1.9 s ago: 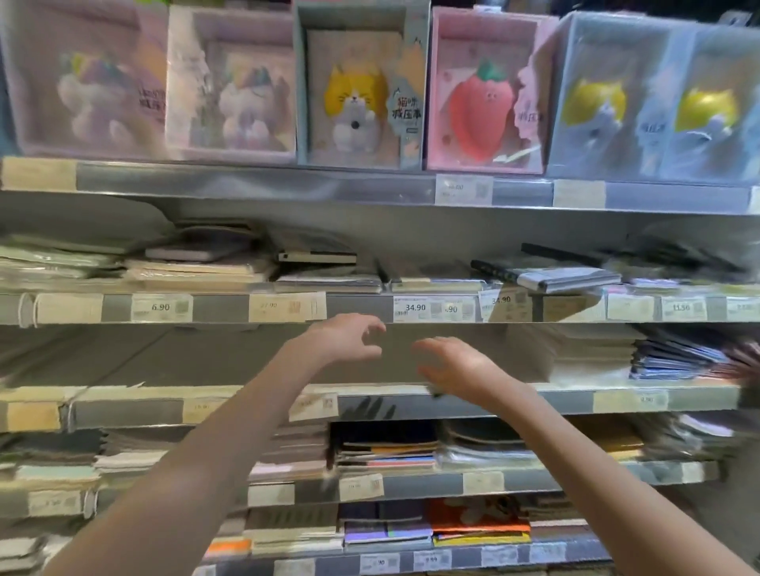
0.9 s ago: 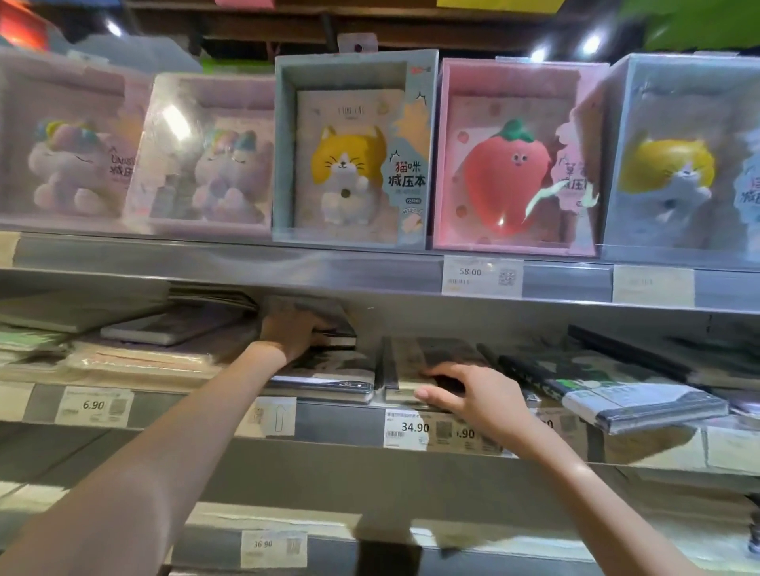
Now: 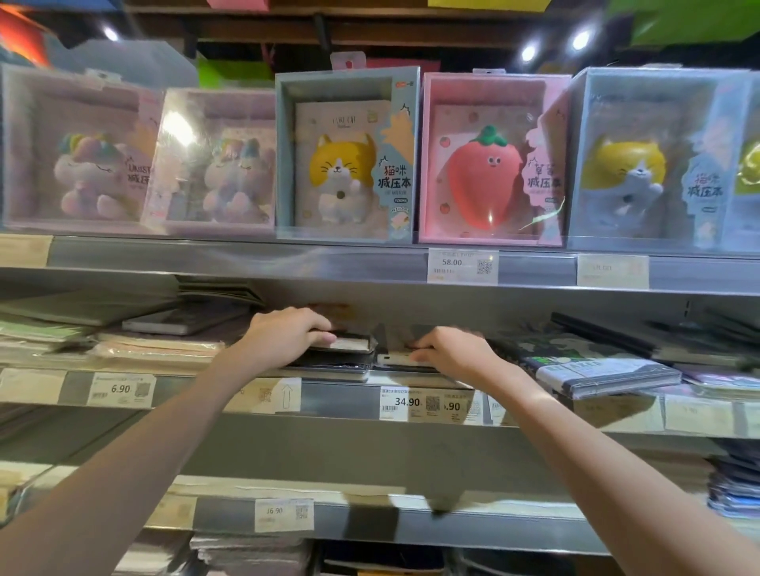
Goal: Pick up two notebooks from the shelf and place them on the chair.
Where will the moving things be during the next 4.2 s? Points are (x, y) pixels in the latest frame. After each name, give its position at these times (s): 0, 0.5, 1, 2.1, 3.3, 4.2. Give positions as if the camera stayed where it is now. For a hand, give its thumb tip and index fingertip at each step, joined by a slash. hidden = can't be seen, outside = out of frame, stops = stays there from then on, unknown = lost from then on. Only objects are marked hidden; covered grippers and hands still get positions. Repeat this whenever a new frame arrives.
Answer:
dark checkered notebook with tan band: (329, 342) (319, 358) (313, 361) (210, 493) outside outside
dark checkered notebook with tan band: (413, 353) (417, 367) (410, 373) outside outside outside
left hand: (338, 330)/(334, 340) (320, 362)/(338, 340) (312, 379)/(333, 352) (185, 469)/(223, 395) outside outside
right hand: (410, 349)/(411, 346) (413, 355)/(404, 344) (424, 373)/(415, 354) (400, 491)/(373, 412) outside outside

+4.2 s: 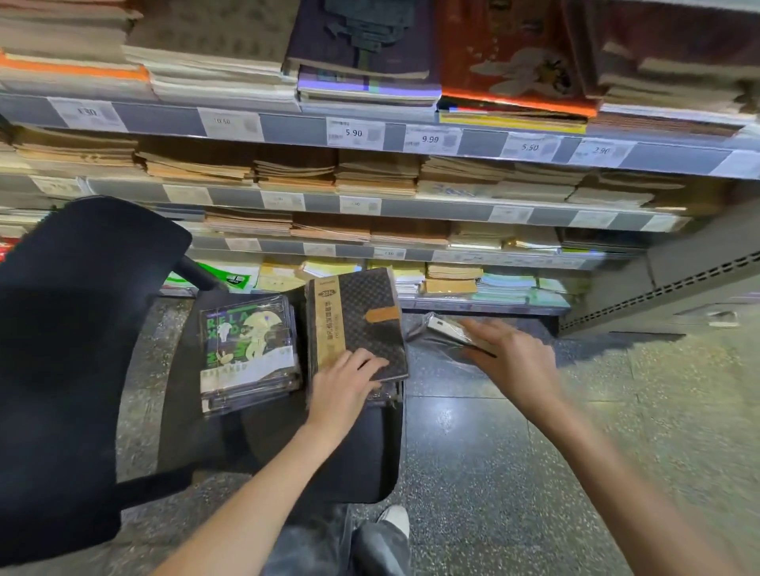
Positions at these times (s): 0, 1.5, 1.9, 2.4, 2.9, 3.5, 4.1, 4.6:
dark checkered notebook with tan band: (355, 327) (320, 315) (320, 315) (320, 315) hidden hidden hidden hidden
dark checkered notebook with tan band: (457, 338) (359, 331) (365, 332) (364, 332) (347, 337) (339, 361) (339, 361) hidden
left hand: (379, 393)/(385, 366) (328, 387)/(318, 367) (329, 381)/(322, 377) (334, 391)/(325, 365) (336, 404)/(325, 375) (355, 323)/(363, 302) outside unknown
right hand: (458, 343)/(454, 313) (403, 366)/(413, 333) (394, 390)/(416, 352) (407, 383)/(415, 358) (400, 380)/(405, 351) (415, 309)/(411, 293) outside unknown

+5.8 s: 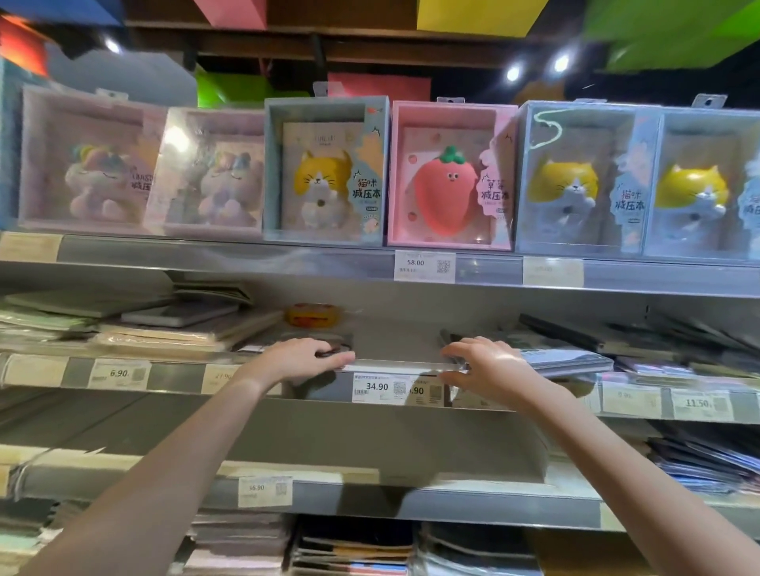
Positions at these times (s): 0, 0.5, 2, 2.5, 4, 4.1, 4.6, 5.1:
black and green cartoon notebook: (303, 348) (315, 344) (288, 323) (148, 494) outside outside outside outside
black and green cartoon notebook: (549, 359) (546, 359) (436, 328) (338, 495) outside outside outside outside
left hand: (355, 354)/(328, 369) (355, 357)/(337, 347) (297, 336)/(322, 308) (213, 496)/(243, 456) outside outside outside outside
right hand: (436, 368)/(437, 344) (490, 391)/(484, 345) (439, 331)/(415, 309) (329, 487)/(304, 457) outside outside outside outside

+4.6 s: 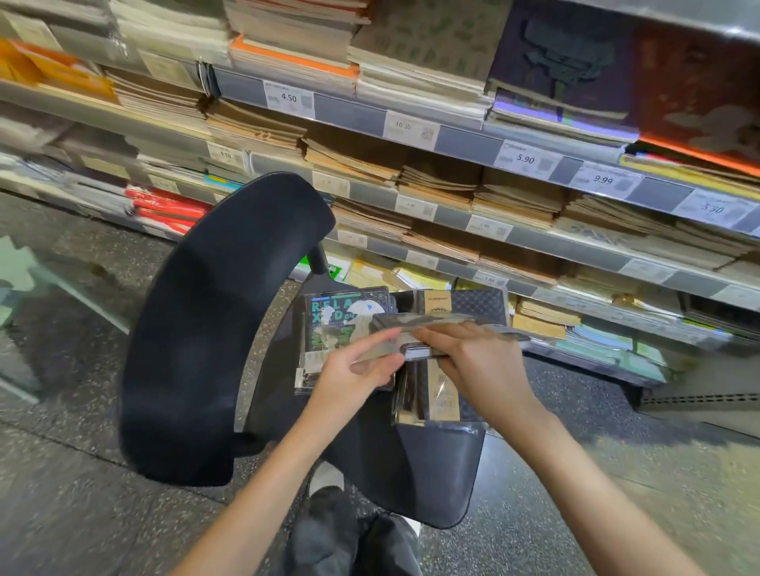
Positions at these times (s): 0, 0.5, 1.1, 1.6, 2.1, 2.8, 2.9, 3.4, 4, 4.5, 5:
black and green cartoon notebook: (433, 335) (347, 310) (347, 333) (352, 337) stops
left hand: (403, 354)/(406, 327) (335, 345)/(335, 324) (322, 375)/(328, 346) (375, 301)/(384, 282) (489, 166)/(510, 130) unknown
right hand: (434, 363)/(415, 334) (358, 352)/(357, 304) (373, 379)/(367, 345) (431, 325)/(434, 301) (561, 207)/(568, 179) unknown

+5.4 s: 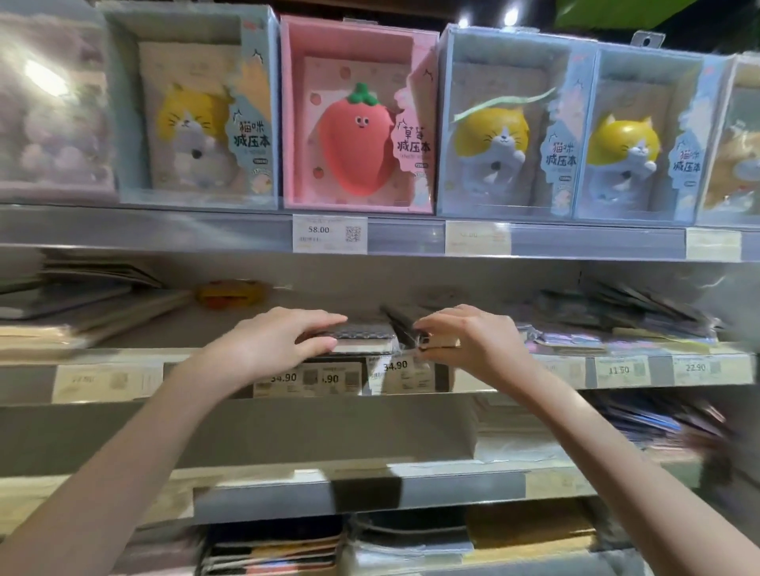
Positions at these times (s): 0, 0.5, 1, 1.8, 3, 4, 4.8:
dark checkered notebook with tan band: (344, 336) (342, 334) (287, 303) outside outside outside outside
dark checkered notebook with tan band: (422, 333) (432, 329) (423, 303) outside outside outside outside
left hand: (339, 339)/(354, 313) (348, 338)/(364, 310) (264, 304)/(275, 254) outside outside outside outside
right hand: (416, 350)/(413, 318) (435, 335)/(422, 313) (407, 319)/(398, 300) outside outside outside outside

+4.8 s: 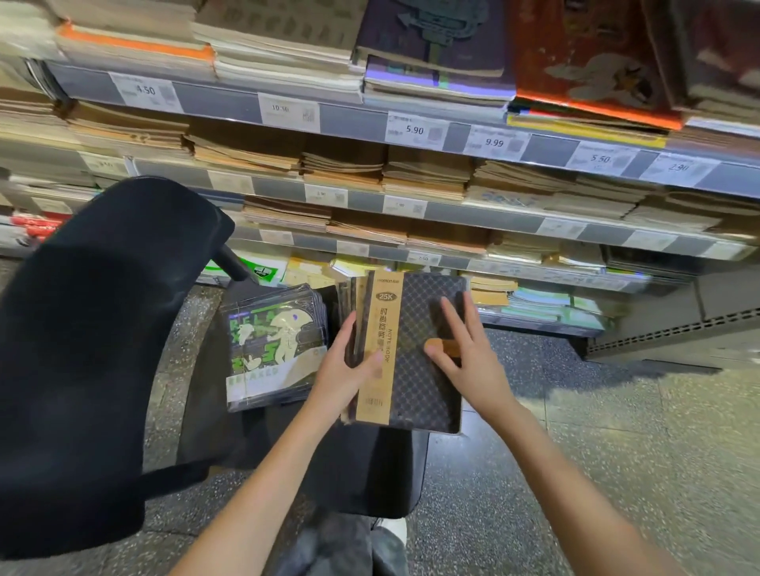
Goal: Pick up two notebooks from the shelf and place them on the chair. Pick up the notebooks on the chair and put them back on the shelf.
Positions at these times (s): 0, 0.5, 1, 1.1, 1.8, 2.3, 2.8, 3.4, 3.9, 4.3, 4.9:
dark checkered notebook with tan band: (360, 311) (346, 290) (347, 299) (346, 303) (399, 372) hidden hidden hidden hidden hidden hidden
dark checkered notebook with tan band: (411, 350) (402, 342) (401, 339) (401, 339) (408, 282) outside hidden hidden hidden hidden hidden
left hand: (384, 352)/(356, 308) (387, 324)/(348, 294) (379, 338)/(362, 321) (380, 350)/(367, 336) (383, 319)/(367, 291) (473, 8)/outside unknown
right hand: (424, 343)/(444, 293) (404, 318)/(439, 273) (415, 320)/(439, 293) (418, 313)/(439, 292) (440, 244)/(452, 224) outside unknown

